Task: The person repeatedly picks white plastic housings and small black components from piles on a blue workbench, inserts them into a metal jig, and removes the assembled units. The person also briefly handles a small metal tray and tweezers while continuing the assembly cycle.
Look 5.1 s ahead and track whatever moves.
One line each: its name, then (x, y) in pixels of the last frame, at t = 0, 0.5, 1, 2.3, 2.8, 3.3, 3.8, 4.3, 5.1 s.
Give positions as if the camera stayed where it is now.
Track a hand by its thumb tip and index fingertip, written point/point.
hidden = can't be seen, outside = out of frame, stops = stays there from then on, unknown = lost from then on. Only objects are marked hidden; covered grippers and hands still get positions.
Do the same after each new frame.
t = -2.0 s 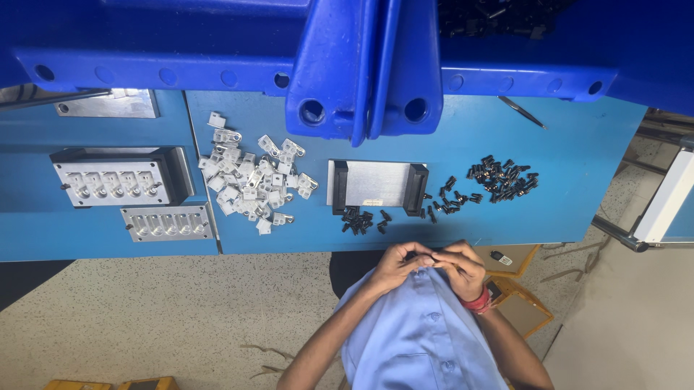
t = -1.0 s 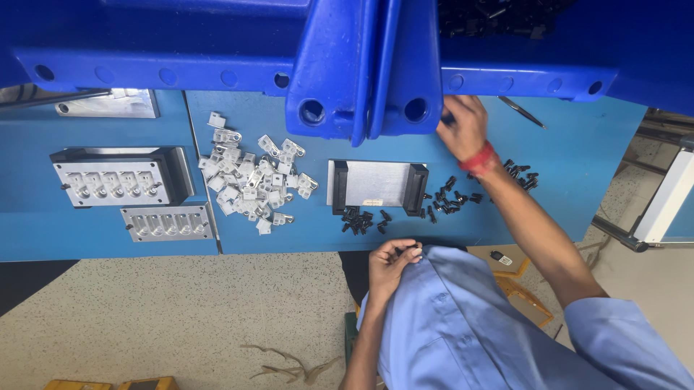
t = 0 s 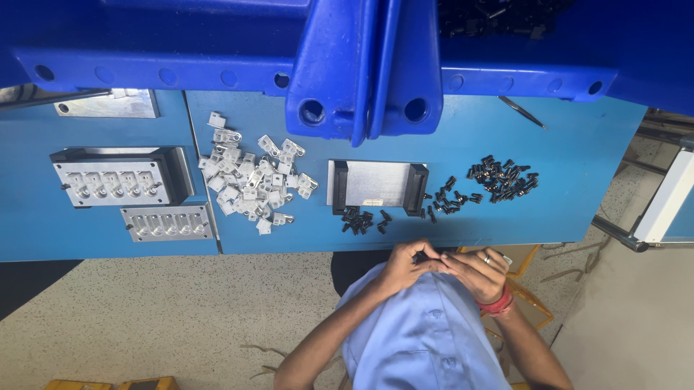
five-slot metal jig plate: (166, 223) (166, 223) (166, 223) (166, 223) (166, 223) (166, 223) (172, 226) (377, 200) (381, 195)
white plastic housing: (282, 219) (282, 219) (282, 219) (282, 219) (282, 219) (282, 219) (282, 219) (282, 219) (306, 220)
left hand: (442, 266)/(436, 258) (408, 243)/(412, 233) (418, 245)/(418, 240) (363, 263)/(367, 251) (347, 290)/(347, 286) (340, 289)/(341, 284) (231, 248)/(200, 212) (412, 222)/(408, 172) (314, 226)/(306, 222)
right hand: (440, 275)/(443, 257) (435, 173)/(439, 160) (442, 237)/(440, 231) (371, 186)/(362, 179) (356, 293)/(352, 282) (343, 290)/(339, 284) (385, 278)/(384, 269) (450, 257)/(450, 248) (365, 270)/(367, 261)

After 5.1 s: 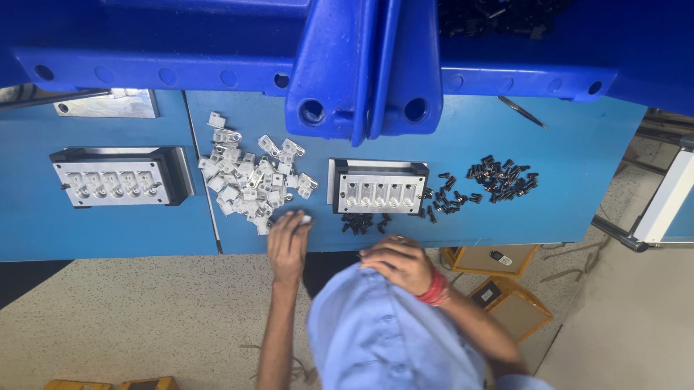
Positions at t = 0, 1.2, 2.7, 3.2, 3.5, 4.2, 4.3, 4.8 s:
black tweezers: hidden hidden (429, 211) (440, 229) (441, 221) (417, 256) (413, 262) (391, 293)
white plastic housing: (305, 219) (369, 252) (415, 201) (409, 194) stops
white plastic housing: hidden hidden hidden (316, 211) (327, 221) (365, 262) stops
left hand: (312, 225)/(305, 221) (381, 259)/(378, 242) (265, 230)/(223, 230) (315, 232)/(307, 216) (330, 227)/(323, 219) (369, 266)/(374, 250) (368, 266)/(372, 248) (367, 272)/(374, 254)
right hand: (363, 268)/(365, 259) (440, 255)/(441, 249) (407, 211)/(422, 192) (422, 222)/(430, 213) (422, 220)/(425, 209) (400, 262)/(399, 253) (400, 287)/(396, 281) (390, 305)/(384, 295)

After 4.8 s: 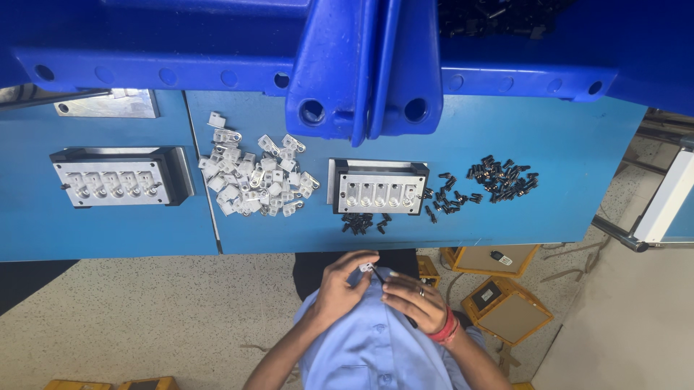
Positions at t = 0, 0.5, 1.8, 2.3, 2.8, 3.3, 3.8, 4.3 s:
black tweezers: (393, 295) (400, 270) (418, 280) hidden hidden hidden hidden (415, 280)
white plastic housing: (367, 266) (384, 261) (396, 194) stops
white plastic housing: (292, 208) (292, 208) (381, 261) (364, 267) (365, 254) (383, 195) stops
white plastic housing: hidden hidden hidden hidden hidden hidden (332, 245) (389, 259)
left hand: (368, 273)/(376, 256) (385, 300)/(375, 249) (378, 267)/(385, 251) (368, 271)/(373, 253) (374, 273)/(376, 242) (302, 210)/(307, 193) (336, 250)/(327, 243) (385, 265)/(394, 252)
right hand: (391, 307)/(386, 296) (378, 272)/(386, 250) (395, 287)/(402, 274) (403, 290)/(395, 285) (399, 295)/(391, 284) (372, 207)/(386, 186) (434, 225)/(443, 216) (398, 281)/(405, 269)

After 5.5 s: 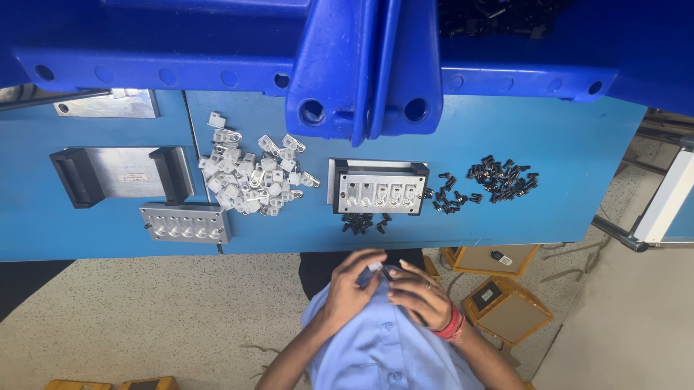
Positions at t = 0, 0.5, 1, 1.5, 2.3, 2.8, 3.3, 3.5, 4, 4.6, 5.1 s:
black tweezers: (403, 296) (431, 252) (454, 214) (454, 212) (386, 295) (413, 291) (396, 294) (398, 292) (442, 297) (377, 211) (393, 231)
white plastic housing: (374, 266) (372, 206) (368, 194) stops
white plastic housing: hidden hidden (308, 221) (368, 252) (370, 276) (379, 262) (358, 238) (353, 196) stops
left hand: (379, 270)/(383, 250) (314, 208)/(299, 193) (314, 227)/(305, 217) (374, 259)/(375, 243) (375, 283)/(381, 264) (387, 269)/(387, 251) (357, 247)/(360, 228) (358, 210)/(353, 190) (371, 225)/(367, 207) (374, 213)/(371, 200) (379, 212)/(374, 201)
right hand: (397, 298)/(392, 287) (366, 220)/(375, 200) (444, 206)/(448, 197) (434, 210)/(434, 203) (377, 288)/(380, 283) (415, 304)/(411, 298) (390, 308)/(391, 300) (390, 296)/(395, 294) (420, 287)/(426, 282) (374, 214)/(366, 204) (396, 240)/(389, 234)

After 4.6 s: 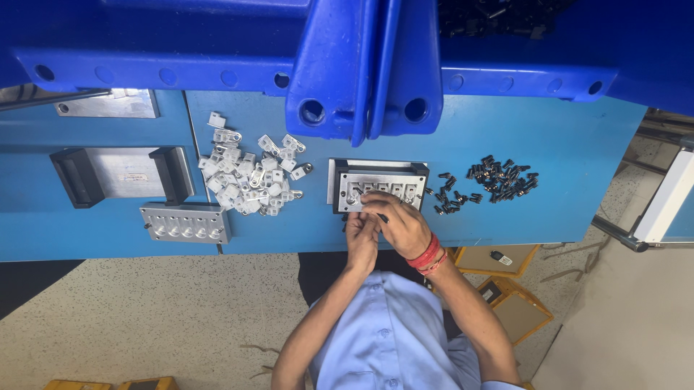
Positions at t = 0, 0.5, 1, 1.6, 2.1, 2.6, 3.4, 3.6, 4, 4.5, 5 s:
five-slot metal jig plate: (380, 192) (380, 194) (119, 194) (112, 184) stops
five-slot metal jig plate: (184, 224) (184, 224) (184, 224) (187, 226) (381, 196) stops
black tweezers: (377, 211) (394, 232) (476, 269) (436, 258) (476, 228) (445, 217) (428, 251) (425, 248) (416, 252) (406, 261) (415, 266)
pile of white plastic housings: (252, 178) (252, 178) (252, 178) (252, 178) (252, 178) (264, 179) (270, 182) (289, 182) (299, 182) (288, 183) (288, 183)
white plastic housing: (410, 194) (410, 195) (154, 193) (147, 181) stops
white plastic housing: (397, 191) (396, 195) (136, 193) (129, 181) stops
white plastic housing: (382, 194) (382, 194) (118, 193) (112, 182) stops
white plastic housing: (368, 194) (368, 194) (99, 193) (93, 183) stops
white plastic housing: (354, 194) (353, 194) (81, 193) (76, 183) stops
white plastic housing: hidden hidden hidden hidden hidden hidden hidden hidden hidden (305, 188) (334, 225)
left hand: (374, 213)/(372, 200) (379, 212)/(375, 201) (125, 204)/(118, 188) (237, 243)/(212, 209) (412, 232)/(415, 173) (272, 131)/(230, 104) (238, 188)/(231, 161) (275, 192)/(261, 169) (307, 166)/(287, 149) (313, 188)/(300, 179) (332, 224)/(329, 219)
right hand: (374, 214)/(367, 204) (396, 240)/(389, 234) (472, 270)/(477, 264) (442, 262)/(431, 254) (464, 221)/(459, 212) (434, 207)/(440, 199) (412, 243)/(414, 236) (409, 242)/(410, 236) (401, 245)/(401, 238) (392, 253)/(392, 246) (393, 261)/(395, 257)

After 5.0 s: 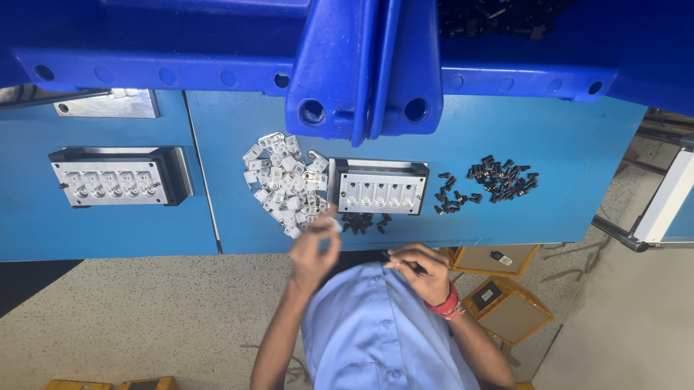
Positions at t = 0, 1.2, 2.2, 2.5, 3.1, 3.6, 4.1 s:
black tweezers: (413, 266) (408, 288) (456, 192) (457, 226) (451, 200) (412, 270) (418, 310)
white plastic housing: (333, 225) (374, 252) (354, 194) stops
white plastic housing: hidden (294, 232) (295, 232) (295, 232) (307, 253) (384, 263) (373, 253)
left hand: (331, 225)/(328, 219) (375, 258)/(386, 243) (331, 220)/(323, 205) (313, 240)/(298, 229) (313, 248)/(305, 246) (385, 266)/(387, 245) (373, 259)/(384, 241)
right hand: (392, 261)/(393, 257) (394, 285)/(393, 277) (448, 185)/(455, 176) (441, 209)/(442, 206) (434, 195)/(447, 185) (391, 269)/(395, 260) (401, 300)/(399, 294)

